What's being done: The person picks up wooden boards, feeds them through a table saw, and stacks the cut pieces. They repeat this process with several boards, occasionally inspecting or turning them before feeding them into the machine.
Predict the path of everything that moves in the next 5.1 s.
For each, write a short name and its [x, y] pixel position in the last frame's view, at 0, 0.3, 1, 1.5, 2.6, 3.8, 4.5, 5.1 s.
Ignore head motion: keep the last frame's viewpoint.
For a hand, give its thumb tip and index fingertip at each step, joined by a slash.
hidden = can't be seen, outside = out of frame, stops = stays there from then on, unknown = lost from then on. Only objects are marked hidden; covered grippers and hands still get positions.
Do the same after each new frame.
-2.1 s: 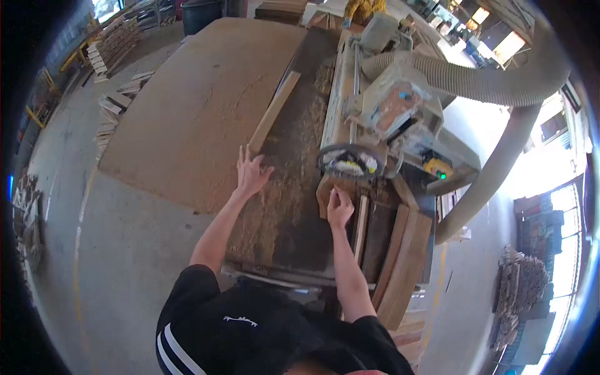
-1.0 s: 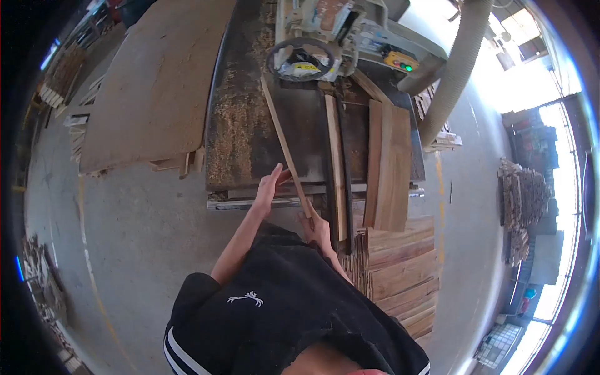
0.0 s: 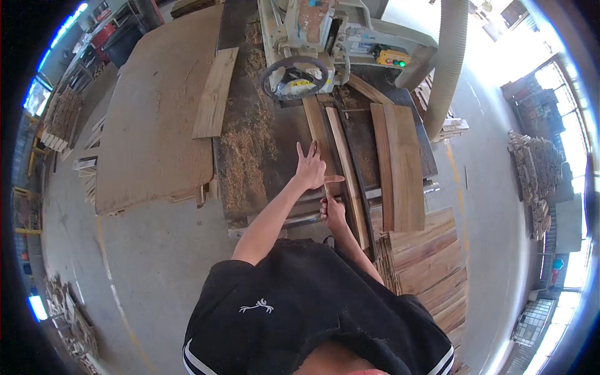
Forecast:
narrow wooden strip: [321, 141] [313, 122] [315, 124] [311, 111] hidden hidden hidden hidden
wide pale plank with a knot: [216, 93] [216, 93] [213, 83] [240, 154] [330, 215] [307, 229] [289, 217] [297, 221]
left hand: [342, 183]/[317, 166] [339, 164]/[315, 147] [224, 125]/[199, 115] [222, 194]/[259, 182] [320, 280]/[298, 250] [274, 256]/[296, 247] [266, 250]/[286, 240] [273, 250]/[290, 239]
right hand: [327, 189]/[322, 201] [325, 176]/[319, 184] [320, 150]/[312, 158] [306, 158]/[300, 164] [318, 238]/[314, 235] [313, 264]/[307, 254] [322, 250]/[318, 244] [318, 247]/[319, 228]

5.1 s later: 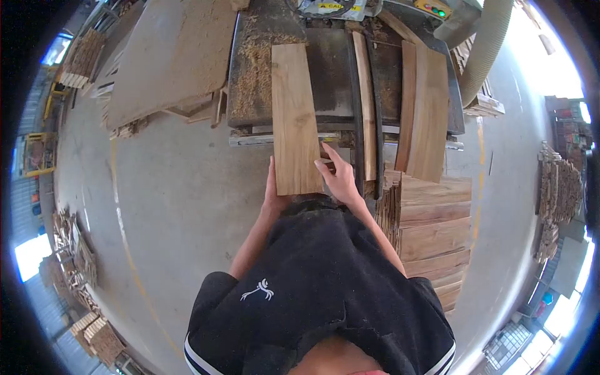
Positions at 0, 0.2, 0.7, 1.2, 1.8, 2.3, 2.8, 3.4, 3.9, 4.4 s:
left hand: [269, 160]/[291, 153] [272, 159]/[295, 155] [278, 160]/[297, 159] [277, 155]/[296, 155] [272, 162]/[292, 162] [269, 165]/[289, 165] stops
right hand: [317, 162]/[323, 143] [318, 164]/[322, 148] [319, 167]/[325, 153] [262, 224]/[258, 215] [269, 209]/[264, 207] [269, 200]/[271, 200] [275, 211]/[269, 207] [272, 212]/[269, 209] [269, 218]/[260, 214] [266, 209]/[267, 205]

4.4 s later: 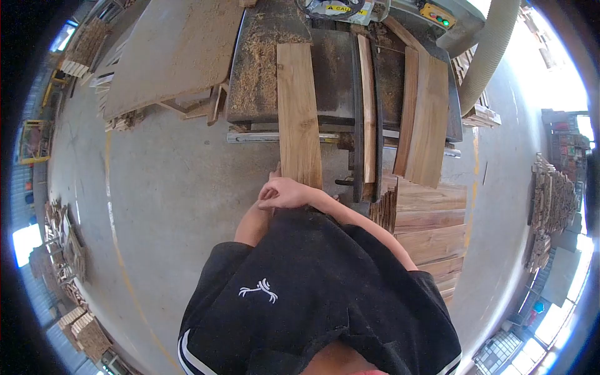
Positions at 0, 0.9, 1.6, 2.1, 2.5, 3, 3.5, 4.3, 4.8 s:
left hand: [260, 162]/[284, 164] [260, 157]/[285, 156] [261, 152]/[288, 150] [261, 147]/[293, 149] [256, 149]/[296, 152] [259, 148]/[299, 152] [258, 147]/[299, 151] stops
right hand: [262, 207]/[263, 203] [268, 210]/[266, 206] [271, 202]/[272, 197] [279, 206]/[275, 199] [281, 220]/[268, 209] [283, 220]/[271, 213] [282, 219]/[269, 209] [285, 221]/[268, 209] [288, 213]/[276, 205]

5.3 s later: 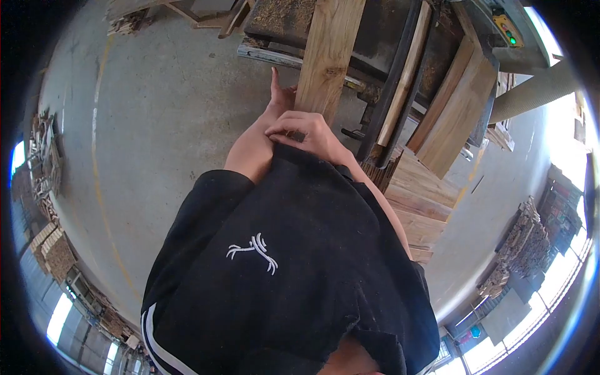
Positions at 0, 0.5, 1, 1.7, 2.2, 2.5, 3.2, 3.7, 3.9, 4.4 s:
wide pale plank with a knot: [329, 52] [328, 51] [328, 51] [328, 52] [329, 53] [330, 47] [335, 56] [346, 56] [357, 55] [367, 56]
left hand: [273, 68]/[311, 83] [288, 65]/[324, 80] [297, 65]/[329, 80] [295, 69]/[318, 81] [299, 84]/[311, 93] [303, 81]/[321, 90] [301, 76]/[323, 89] [323, 90]/[327, 88] [348, 104]/[344, 79] [338, 141]/[343, 77]
right hand: [276, 139]/[271, 131] [276, 138]/[275, 130] [279, 137]/[278, 128] [281, 130]/[281, 122] [332, 109]/[339, 112] [324, 109]/[329, 119] [335, 117]/[337, 120] [332, 124]/[344, 111] [324, 135]/[351, 105] [350, 118]/[363, 97]

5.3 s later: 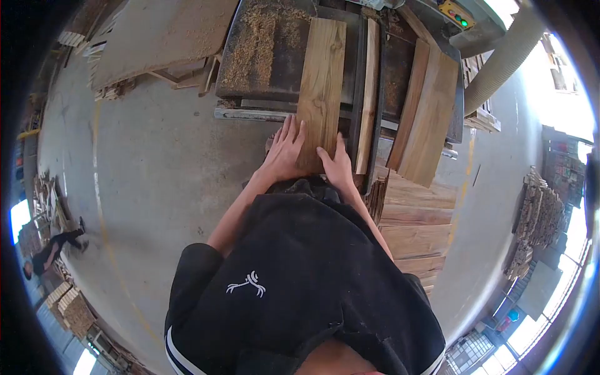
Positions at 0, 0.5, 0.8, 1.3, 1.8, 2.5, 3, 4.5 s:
wide pale plank with a knot: [322, 94] [326, 65] [330, 59] [347, 60] [348, 28] [339, 11] [339, 0] hidden
narrow wooden strip: hidden hidden hidden hidden outside outside outside [345, 15]
left hand: [308, 170]/[303, 121] [321, 147]/[320, 107] [319, 148]/[323, 110] [321, 136]/[330, 94] [318, 85]/[334, 52] [291, 15]/outside [288, 44]/[286, 36] [301, 1]/outside
right hand: [320, 148]/[341, 133] [323, 140]/[328, 119] [324, 138]/[328, 114] [322, 124]/[336, 98] [323, 67]/[343, 49] [338, 16]/[341, 13] [287, 50]/[299, 40] [347, 64]/[334, 73]

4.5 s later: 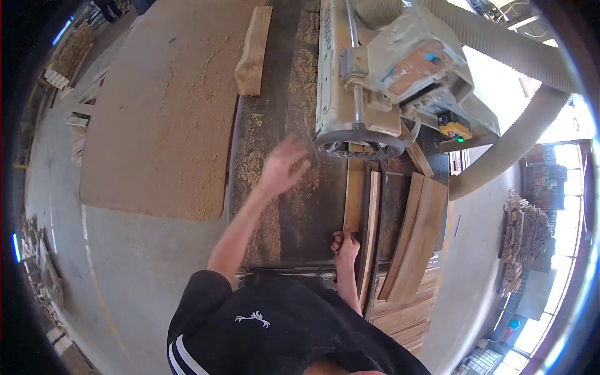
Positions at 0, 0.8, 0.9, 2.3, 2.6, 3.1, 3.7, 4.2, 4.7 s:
wavy-edged wooden board: [253, 52] [249, 120] [255, 163] [353, 214] [356, 205] [358, 207] [360, 184] [370, 181] hidden
narrow wooden strip: [353, 190] [353, 175] [353, 175] hidden hidden hidden hidden hidden hidden
left hand: [306, 164]/[304, 151] [269, 187]/[253, 156] [265, 218]/[260, 186] [345, 233]/[342, 210] [347, 217]/[344, 195] [337, 230]/[339, 206] [330, 257]/[334, 245] [330, 255]/[329, 243] [289, 181]/[286, 172]
right hand: [348, 225]/[336, 234] [296, 244]/[308, 226] [287, 259]/[300, 234] [339, 254]/[333, 259] [340, 240]/[331, 247] [340, 239]/[333, 247] [345, 197]/[338, 201] [410, 285]/[427, 283] [357, 294]/[380, 285]

